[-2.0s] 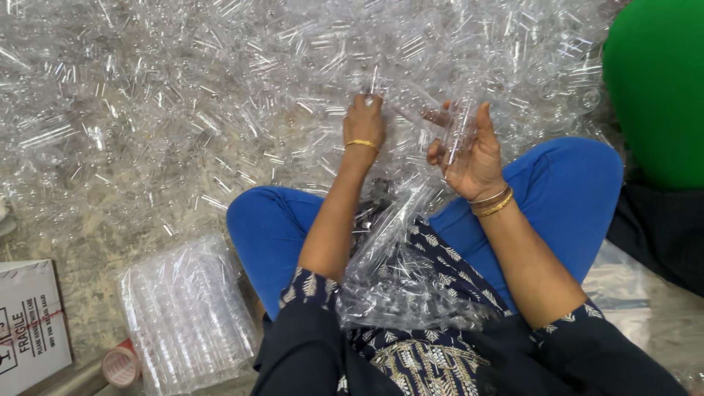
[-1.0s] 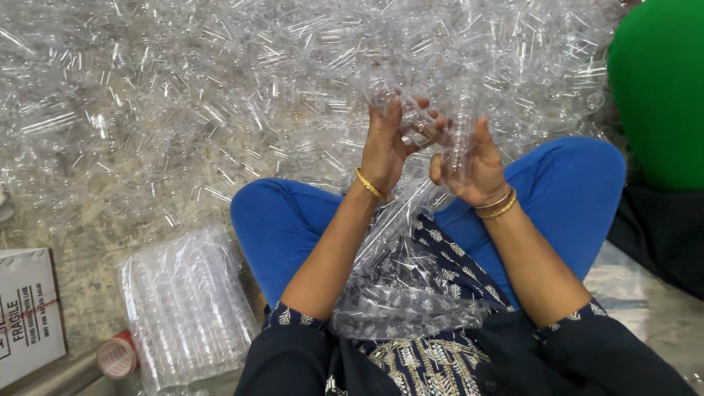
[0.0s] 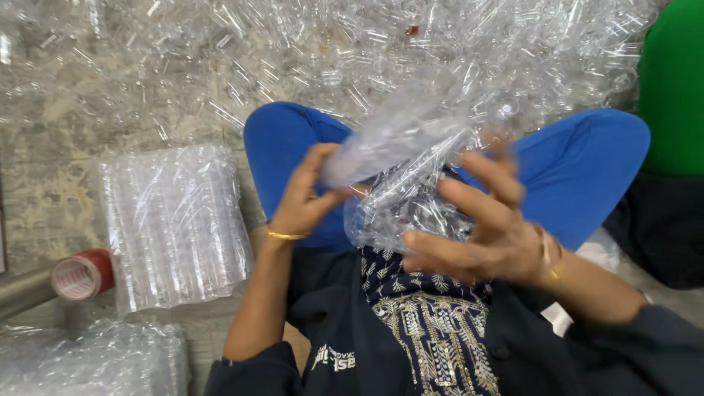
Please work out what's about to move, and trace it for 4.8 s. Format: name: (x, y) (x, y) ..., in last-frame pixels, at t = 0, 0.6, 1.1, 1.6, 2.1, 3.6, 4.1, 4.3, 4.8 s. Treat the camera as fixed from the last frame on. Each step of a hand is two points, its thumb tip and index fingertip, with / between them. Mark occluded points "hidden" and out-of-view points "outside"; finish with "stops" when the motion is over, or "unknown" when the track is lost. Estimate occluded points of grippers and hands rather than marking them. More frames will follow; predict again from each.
clear plastic bag: (409, 204) (402, 175) (350, 203) (352, 210) (381, 200) stops
stack of clear plastic cups: (385, 143) (348, 192) (372, 192) hidden hidden hidden hidden hidden hidden
stack of clear plastic cups: hidden hidden hidden hidden hidden (455, 77) (428, 92) (464, 74) (487, 76)
left hand: (352, 192)/(342, 150) (291, 256)/(279, 215) (340, 233)/(307, 192) (324, 238)/(308, 235) (268, 124)/(261, 99) (436, 95)/(427, 58) (436, 93)/(418, 45) (454, 60)/(456, 15) (429, 36)/(408, 4)
right hand: (405, 238)/(406, 224) (404, 237)/(356, 209) (306, 325)/(250, 298) (327, 334)/(271, 336) (454, 96)/(466, 68) (446, 101)/(448, 69) (425, 126)/(430, 83) (470, 84)/(456, 61) (465, 82)/(480, 51)

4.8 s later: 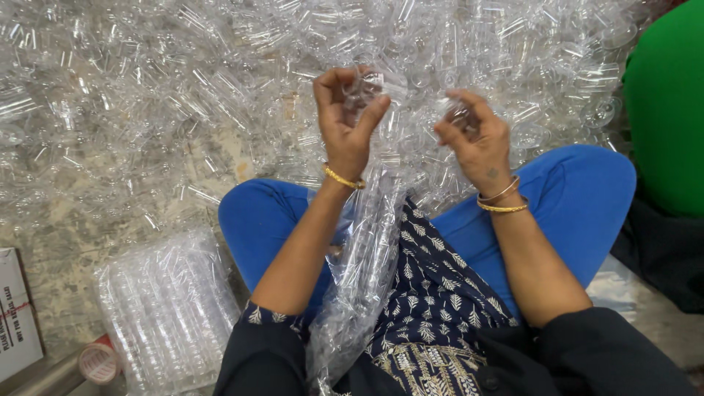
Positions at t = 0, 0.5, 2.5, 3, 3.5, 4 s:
stack of clear plastic cups: (460, 119) (429, 168) (457, 113) (467, 103) (443, 124) (425, 142)
left hand: (386, 100)/(358, 75) (351, 109)/(349, 109) unknown
right hand: (438, 127)/(449, 94) (416, 187)/(421, 153) (458, 133)/(462, 98) (452, 117)/(460, 94) (443, 130)/(439, 103) (422, 164)/(430, 123)

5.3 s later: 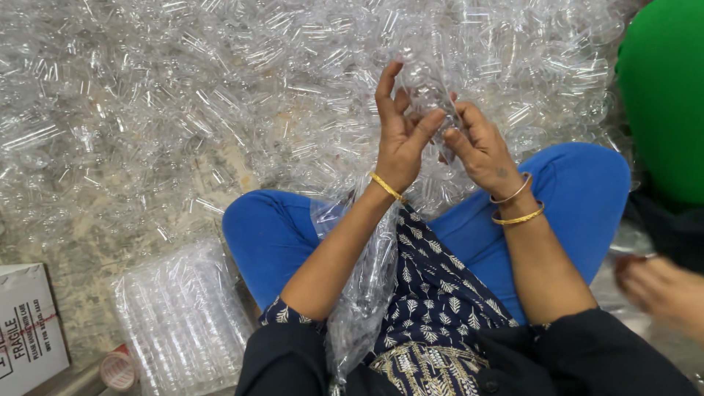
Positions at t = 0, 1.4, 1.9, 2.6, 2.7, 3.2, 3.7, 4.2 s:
clear plastic bag: (365, 284) (365, 284) (365, 284) (365, 284) (365, 284) (365, 284) (371, 260) (376, 249)
stack of clear plastic cups: (429, 105) (488, 106) (472, 106) (402, 148) (376, 139) (341, 223) (303, 338) (309, 309)
left hand: (439, 113)/(395, 60) (423, 118)/(409, 75) (353, 68)/(347, 67) (315, 106)/(327, 74) (343, 128)/(338, 95) (334, 266)/(326, 227) (262, 332)/(264, 301) (270, 342)/(264, 306)
right hand: (444, 132)/(439, 117) (528, 81)/(476, 85) (505, 88)/(456, 88) (436, 146)/(402, 154) (418, 165)/(393, 164) (341, 254)/(324, 258) (403, 310)/(382, 308) (392, 297)/(339, 285)

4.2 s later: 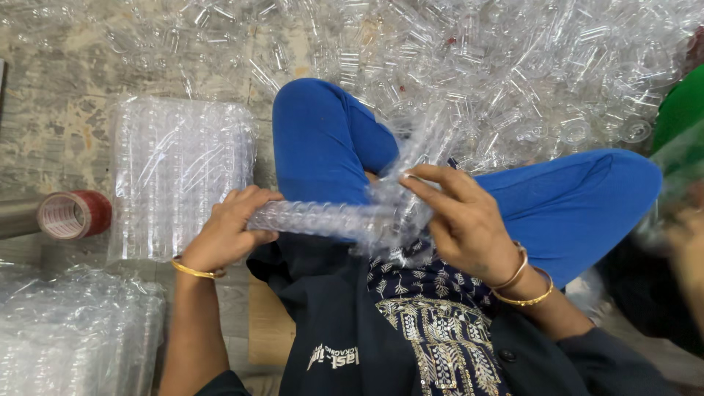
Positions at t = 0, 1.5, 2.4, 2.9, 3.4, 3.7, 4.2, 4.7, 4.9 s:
clear plastic bag: (409, 187) (369, 195) stops
stack of clear plastic cups: hidden hidden (507, 48) (453, 117) (462, 120) (519, 107) (513, 93) (487, 92) (540, 92)
left hand: (274, 238)/(280, 200) (215, 47)/(221, 59) (444, 39)/(437, 10) (443, 139)/(458, 92) (476, 1)/outside (464, 24)/outside outside (495, 88)/(507, 47) (520, 16)/outside
right hand: (441, 217)/(404, 184) (556, 104)/(584, 82) (492, 64)/(512, 36) (452, 129)/(473, 75) (487, 103)/(478, 86) (567, 97)/(509, 70) (539, 97)/(502, 77) (492, 106)/(478, 86) (569, 86)/(525, 75)

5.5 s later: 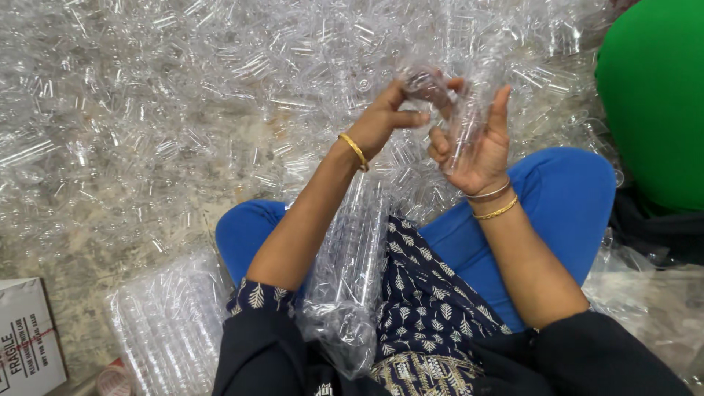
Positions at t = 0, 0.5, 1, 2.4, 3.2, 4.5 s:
clear plastic bag: (347, 270) (347, 270) (347, 270) (347, 270) (347, 270) (299, 238)
stack of clear plastic cups: (473, 110) (522, 89) (515, 91) (403, 136) (361, 205) (271, 247)
left hand: (423, 113)/(429, 70) (400, 30)/(414, 9) (442, 32)/outside (313, 95)/(320, 61) (306, 257)/(290, 220) (246, 313)/(246, 297)
right hand: (510, 89)/(457, 83) (560, 76)/(510, 63) (556, 71)/(504, 69) (455, 129)/(402, 143) (358, 219)/(350, 203) (297, 332)/(230, 333)

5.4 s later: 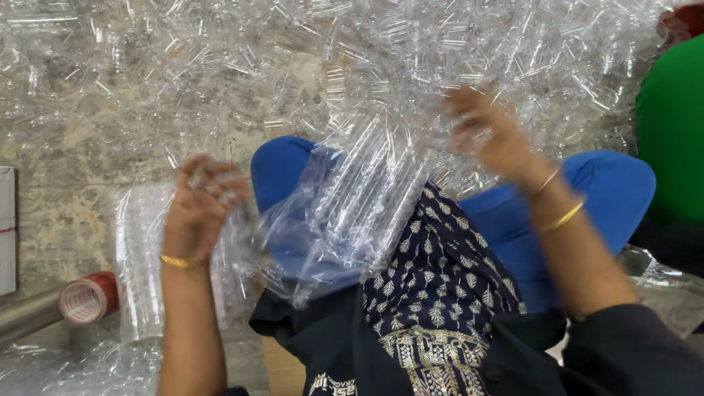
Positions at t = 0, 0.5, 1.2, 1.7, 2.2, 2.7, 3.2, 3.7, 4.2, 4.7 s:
stack of clear plastic cups: hidden hidden hidden (476, 59) (447, 49) (456, 96) (453, 86) (449, 94) (465, 96) (474, 97)
left hand: (207, 197)/(204, 159) (187, 59)/(189, 77) (408, 29)/outside (436, 30)/outside (410, 48)/(404, 20) (412, 25)/(391, 8) (467, 72)/(449, 32) (437, 73)/(430, 61) (440, 62)/(432, 30) (427, 54)/(413, 31)
right hand: (461, 148)/(455, 122) (543, 78)/(611, 54) (488, 69)/(501, 45) (452, 79)/(484, 45) (451, 48)/(458, 31) (462, 94)/(458, 84) (445, 116)/(440, 76) (457, 105)/(448, 77) (453, 112)/(464, 75) (450, 109)/(487, 70)

